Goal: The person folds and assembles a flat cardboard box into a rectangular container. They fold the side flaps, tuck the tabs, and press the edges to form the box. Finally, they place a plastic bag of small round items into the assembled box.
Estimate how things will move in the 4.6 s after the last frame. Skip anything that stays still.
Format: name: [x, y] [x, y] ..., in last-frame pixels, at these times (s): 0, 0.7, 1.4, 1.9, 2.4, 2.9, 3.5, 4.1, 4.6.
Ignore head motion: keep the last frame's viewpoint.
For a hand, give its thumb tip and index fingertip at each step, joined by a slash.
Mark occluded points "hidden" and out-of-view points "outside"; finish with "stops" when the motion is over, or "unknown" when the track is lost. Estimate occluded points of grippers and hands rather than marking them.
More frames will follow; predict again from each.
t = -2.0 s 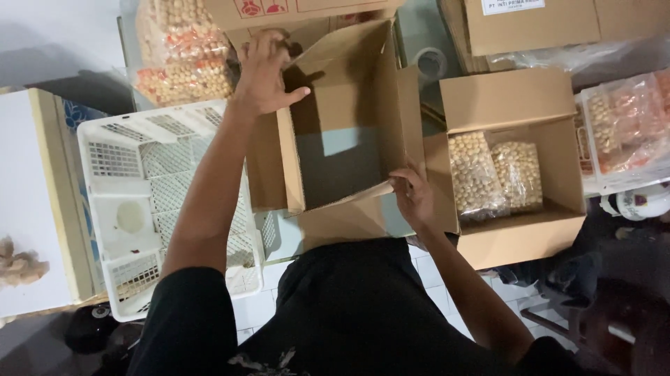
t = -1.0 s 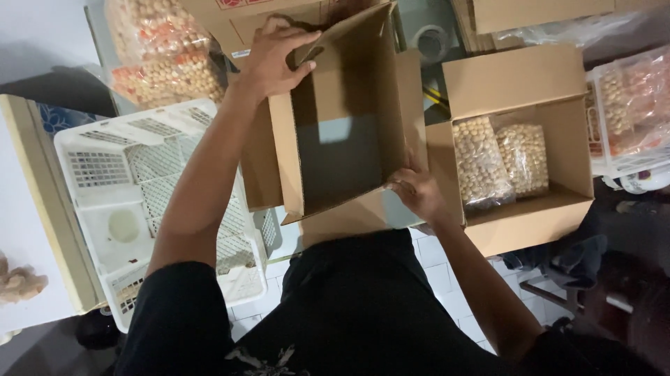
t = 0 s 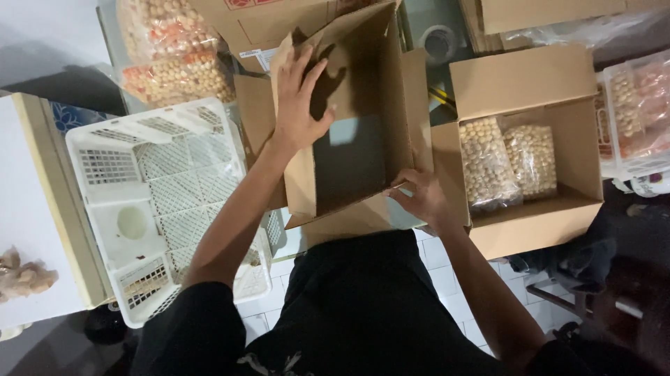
empty brown cardboard box: [349, 117] [351, 114] [350, 114] [350, 112] [350, 112] [348, 111] [352, 113] [348, 125] [351, 138]
left hand: [335, 106]/[327, 64] [334, 90]/[322, 35] [332, 74]/[325, 36] [327, 76]/[323, 31] [329, 76]/[322, 31] [313, 77]/[321, 30] [309, 84]/[323, 32] [296, 100]/[303, 50] [302, 123]/[299, 77]
right hand: [386, 192]/[394, 189] [386, 179]/[397, 168] [354, 188]/[373, 177] [369, 184]/[370, 172] [385, 165]/[388, 169] [369, 189]/[390, 161] [371, 186]/[370, 171] [392, 187]/[382, 178] [411, 179]/[412, 173]

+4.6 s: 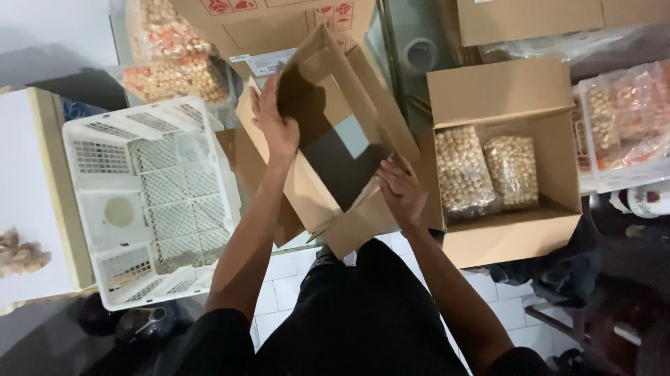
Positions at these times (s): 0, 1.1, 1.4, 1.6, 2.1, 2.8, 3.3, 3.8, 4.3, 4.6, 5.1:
empty brown cardboard box: [325, 136] [327, 136] [326, 135] [324, 135] [322, 133] [314, 139] [308, 133] [310, 133] [311, 131] [314, 132] [307, 128]
left hand: [282, 121]/[277, 77] [323, 51]/[340, 32] [332, 51]/[334, 38] [324, 39]/[315, 51] [314, 41]/[335, 32] [319, 51]/[326, 59] [316, 51]/[333, 42] [319, 51]/[314, 30] [309, 63]/[323, 40] [311, 61]/[325, 38] [305, 145]/[246, 106]
right hand: [379, 178]/[380, 171] [383, 177]/[377, 173] [374, 180]/[375, 176] [362, 187]/[374, 174] [322, 222]/[349, 171] [326, 211]/[324, 205] [324, 215]/[300, 181] [322, 217]/[305, 183] [363, 170]/[366, 120] [354, 183]/[369, 133] [350, 170]/[373, 124]

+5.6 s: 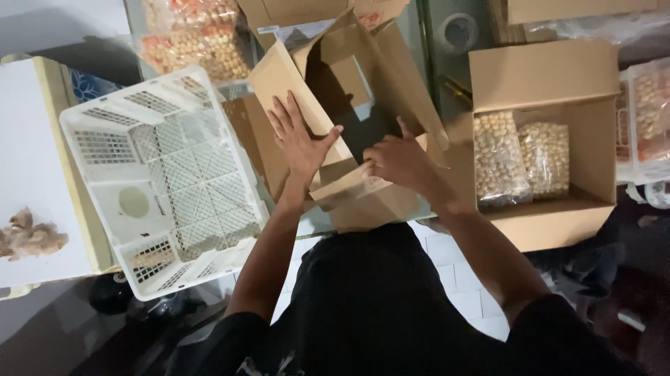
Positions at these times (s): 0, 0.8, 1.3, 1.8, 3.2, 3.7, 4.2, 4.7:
empty brown cardboard box: [343, 113] [345, 125] [345, 117] [349, 120] [344, 127] [342, 127] [342, 123] [335, 124]
left hand: [347, 129]/[287, 93] [340, 131]/[289, 100] [316, 129]/[279, 98] [300, 135]/[274, 102] [341, 141]/[320, 111] [348, 235]/[361, 192] [327, 152]/[331, 136] [319, 154]/[325, 132]
right hand: [368, 170]/[366, 160] [321, 56]/[301, 61] [380, 32]/outside [389, 14]/outside [369, 108]/[389, 83] [385, 117]/[401, 88] [386, 114]/[398, 78] [337, 148]/[341, 110]

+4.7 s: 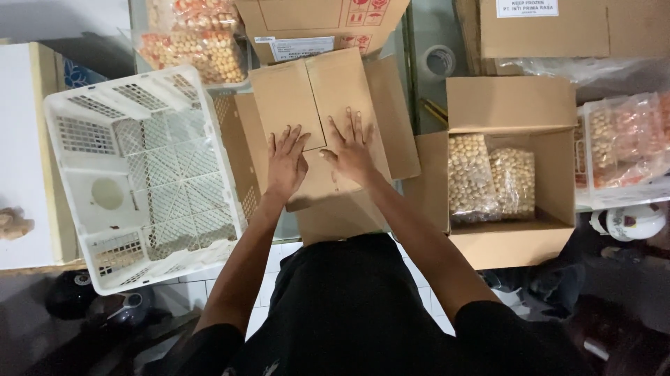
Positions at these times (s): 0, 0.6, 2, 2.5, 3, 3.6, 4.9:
empty brown cardboard box: [320, 129] [322, 125] [333, 130] [338, 123] [339, 118] [335, 123] [330, 129]
left hand: [303, 157]/[311, 136] [304, 154]/[309, 137] [346, 160]/[353, 152] [327, 73]/[327, 65] [310, 41]/[312, 46] [312, 52]/[320, 49] [293, 84]/[316, 47]
right hand: [321, 152]/[327, 117] [344, 137]/[344, 104] [378, 95]/[375, 46] [376, 92]/[379, 49] [397, 101]/[380, 74] [381, 123]/[359, 70] [380, 202]/[374, 192]

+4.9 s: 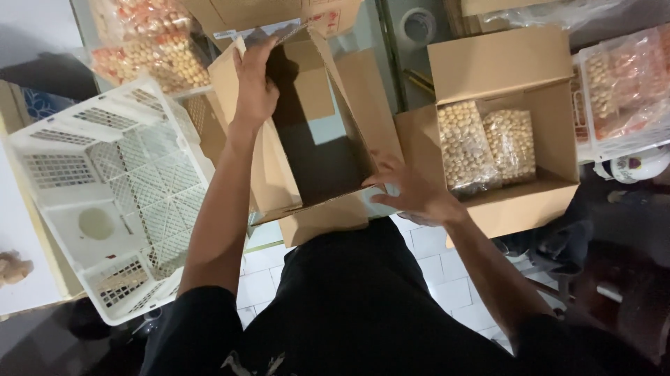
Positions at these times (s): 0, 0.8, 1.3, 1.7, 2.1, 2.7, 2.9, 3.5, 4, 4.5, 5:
left hand: [260, 84]/[276, 40] [259, 84]/[275, 41] [266, 88]/[273, 43] [263, 88]/[271, 46] [258, 87]/[267, 38] [254, 71]/[255, 62] [255, 75]/[258, 39] [291, 6]/[277, 21] [269, 52]/[280, 26] [274, 51]/[283, 33] [280, 39]/[279, 24]
right hand: [369, 198]/[363, 186] [353, 186]/[360, 182] [354, 177]/[350, 158] [357, 172]/[371, 154] [376, 143]/[387, 138] [389, 145]/[426, 138] [386, 140]/[414, 132] [375, 143]/[377, 134] [370, 144]/[375, 135] [348, 188]/[395, 160] [327, 199]/[344, 189]

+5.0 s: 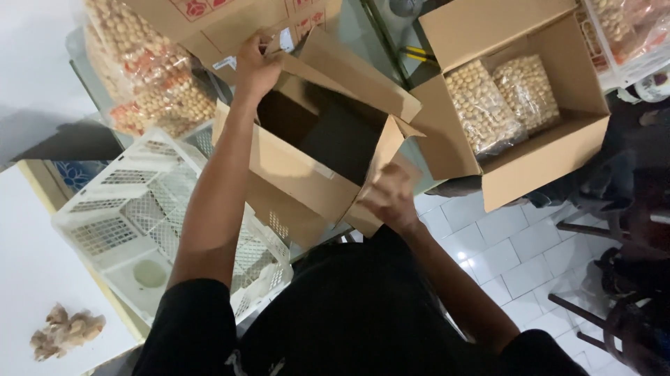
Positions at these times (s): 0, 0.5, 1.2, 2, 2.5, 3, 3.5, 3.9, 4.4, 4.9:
left hand: [278, 57]/[274, 42] [274, 127]/[207, 102] [281, 116]/[254, 108] [272, 110]/[258, 106] [268, 108]/[261, 88] [257, 105]/[254, 85] [259, 104]/[254, 88] [261, 99]/[249, 97] [262, 97]/[251, 92] [267, 104]/[254, 88]
right hand: [359, 196]/[375, 182] [351, 205]/[348, 191] [355, 188]/[349, 177] [333, 94]/[310, 76] [327, 112]/[301, 81] [301, 98]/[295, 68] [429, 142]/[419, 118] [389, 129]/[400, 112] [361, 187]/[410, 143] [361, 177]/[419, 134]

